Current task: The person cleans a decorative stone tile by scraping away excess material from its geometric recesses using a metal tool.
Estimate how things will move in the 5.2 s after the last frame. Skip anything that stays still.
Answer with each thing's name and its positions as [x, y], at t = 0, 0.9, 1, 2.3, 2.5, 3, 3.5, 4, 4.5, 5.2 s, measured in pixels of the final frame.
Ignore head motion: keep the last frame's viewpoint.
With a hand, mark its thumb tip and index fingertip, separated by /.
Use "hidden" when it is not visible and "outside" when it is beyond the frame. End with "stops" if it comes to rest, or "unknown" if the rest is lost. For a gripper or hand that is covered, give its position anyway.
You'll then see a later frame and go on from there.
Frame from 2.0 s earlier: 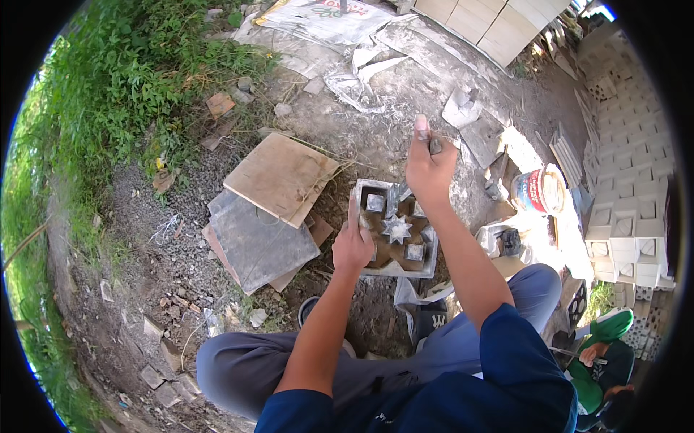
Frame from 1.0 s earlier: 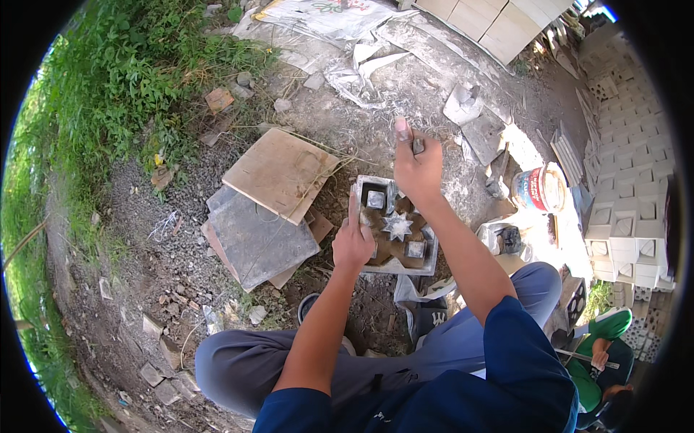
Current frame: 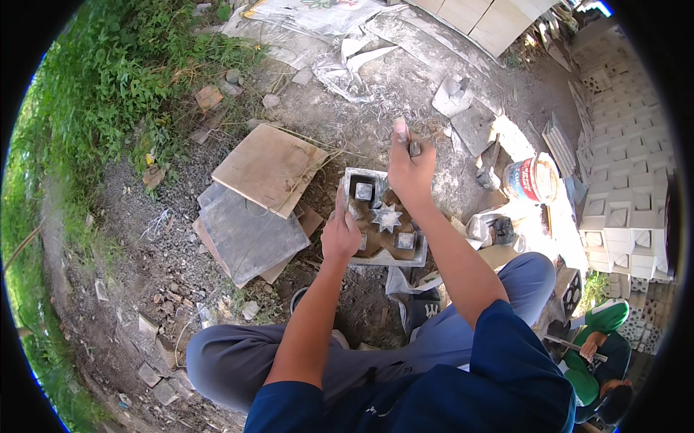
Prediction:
long-handled metal scraper: [412, 152] [381, 177] [380, 177] [358, 174] [358, 178] [402, 163] [378, 158] [354, 167] [353, 146] [371, 162]
left hand: [347, 214]/[338, 187] [344, 210]/[342, 200] stops
right hand: [400, 124]/[399, 151] [413, 124]/[402, 165] [410, 124]/[400, 165] [355, 143]/[359, 174] [352, 150]/[358, 179] [446, 106]/[425, 148] [405, 105]/[393, 140] [343, 119]/[359, 152] [323, 131]/[343, 159] [341, 133]/[361, 164]

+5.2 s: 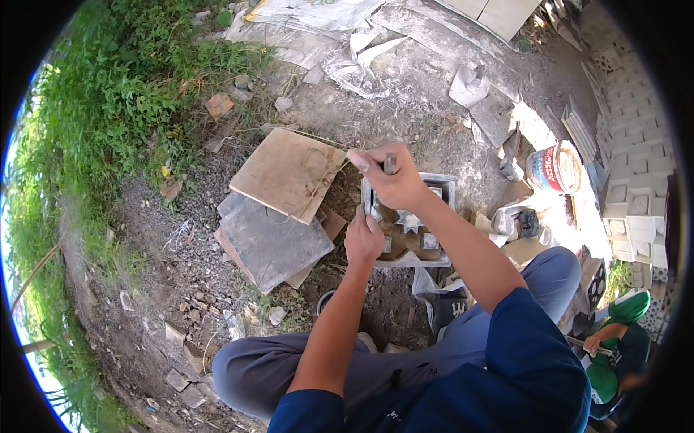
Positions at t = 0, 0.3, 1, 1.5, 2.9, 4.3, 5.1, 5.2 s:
long-handled metal scraper: [387, 169] [370, 165] [407, 136] [372, 159] [392, 184] [390, 186] [398, 186] [420, 178]
right hand: [353, 140]/[377, 171] [338, 144]/[357, 168] [367, 120]/[382, 155] [334, 149]/[347, 166] [351, 169]/[377, 189] [361, 183]/[358, 190] [403, 159]/[392, 179] [439, 152]/[409, 184]

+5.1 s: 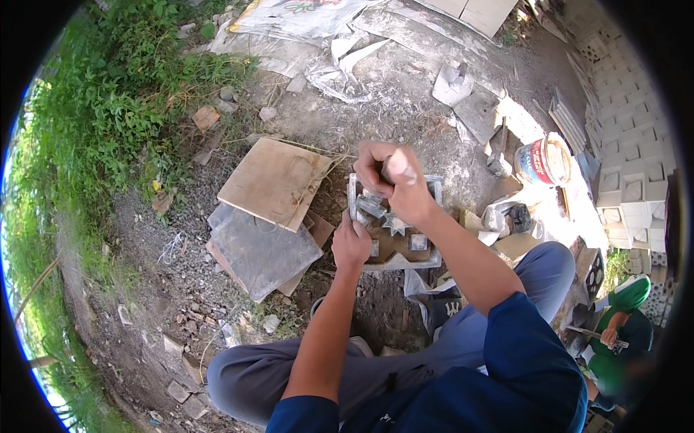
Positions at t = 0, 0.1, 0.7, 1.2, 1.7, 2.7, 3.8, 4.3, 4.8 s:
long-handled metal scraper: [380, 188] [399, 179] [374, 202] [376, 189] [381, 188] [384, 194] [391, 184] [388, 193] [394, 204]
right hand: [381, 161]/[374, 181] [415, 151]/[391, 185] [387, 184]/[394, 203] [382, 174]/[394, 197] [379, 157]/[392, 191] [395, 176]/[396, 200] [368, 151]/[377, 170] [387, 148]/[393, 156] [382, 171]/[385, 181]

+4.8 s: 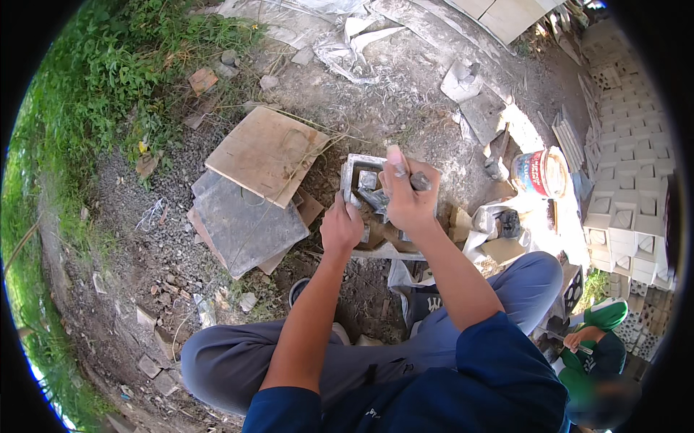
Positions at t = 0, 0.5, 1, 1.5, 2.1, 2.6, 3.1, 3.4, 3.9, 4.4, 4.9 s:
long-handled metal scraper: [396, 192] [384, 187] [386, 190] [380, 183] [378, 180] [383, 182] [386, 200] [386, 206] [395, 217] [400, 210] [391, 224]
left hand: [347, 205]/[338, 194] [347, 205]/[341, 195] [349, 202]/[344, 193] [349, 196]/[347, 197] [350, 197]/[341, 196] [345, 195]/[346, 198] [343, 195]/[346, 202] [341, 194]/[343, 205] [342, 195]/[345, 199] [335, 194]/[341, 198] [337, 205]/[340, 205]
right hand: [389, 156]/[390, 167] [364, 155]/[371, 183] [383, 141]/[388, 173] [373, 135]/[375, 162] [360, 142]/[364, 173] [370, 140]/[372, 162] [395, 154]/[391, 183] [401, 161]/[396, 188] [390, 179]/[393, 203] [380, 183]/[389, 204] [371, 213]/[374, 208]

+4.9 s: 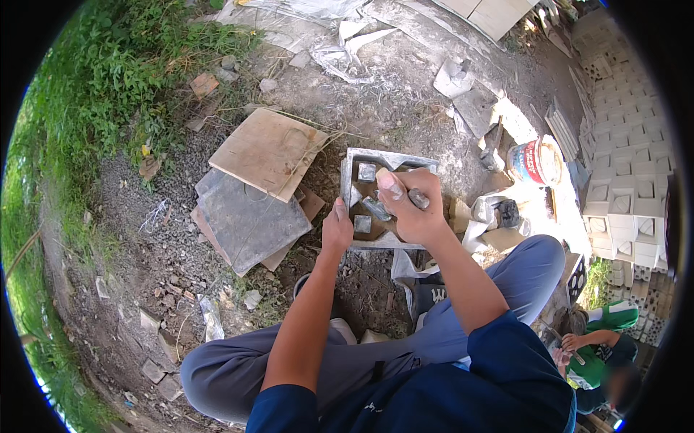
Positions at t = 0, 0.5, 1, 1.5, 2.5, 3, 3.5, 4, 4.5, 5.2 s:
long-handled metal scraper: [397, 204] [395, 200] [393, 196] [391, 191] [406, 190] [395, 198] [395, 201] [391, 203] [382, 195] [378, 195]
left hand: [343, 198]/[346, 199] [341, 198]/[345, 207] [339, 204]/[343, 210] stops
right hand: [377, 194]/[380, 190] [384, 176]/[394, 199] [369, 189]/[373, 192] [358, 203]/[362, 209] [411, 157]/[415, 176] [385, 176]/[392, 180] [382, 202]/[380, 197] [394, 205]/[399, 218] [383, 197]/[401, 212] [382, 207]/[399, 217]

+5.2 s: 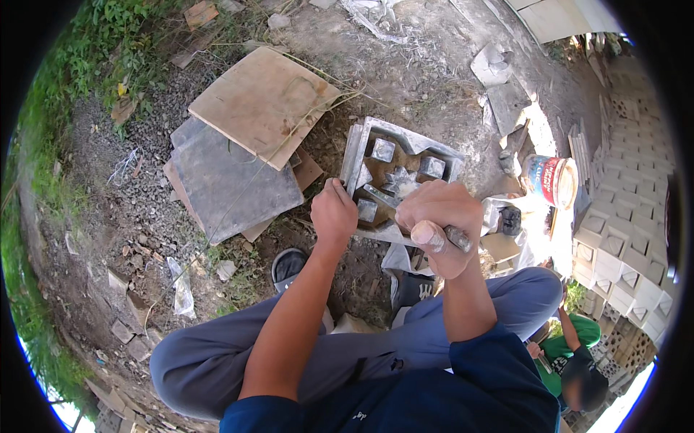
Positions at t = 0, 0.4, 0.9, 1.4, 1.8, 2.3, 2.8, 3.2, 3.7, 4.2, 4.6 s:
long-handled metal scraper: [410, 212] [404, 210] [401, 210] [468, 203] [453, 197] [448, 206] [424, 211] [422, 198] [421, 199] [421, 205] [440, 196]
right hand: [420, 243]/[426, 239] [408, 243]/[419, 238] [405, 255]/[424, 246] [570, 200]/[540, 241] [552, 199]/[513, 227] [522, 236]/[487, 209] [483, 244]/[458, 206] [479, 203]/[462, 179] [481, 217]/[456, 189] [460, 223]/[442, 196] [520, 201]/[492, 176]

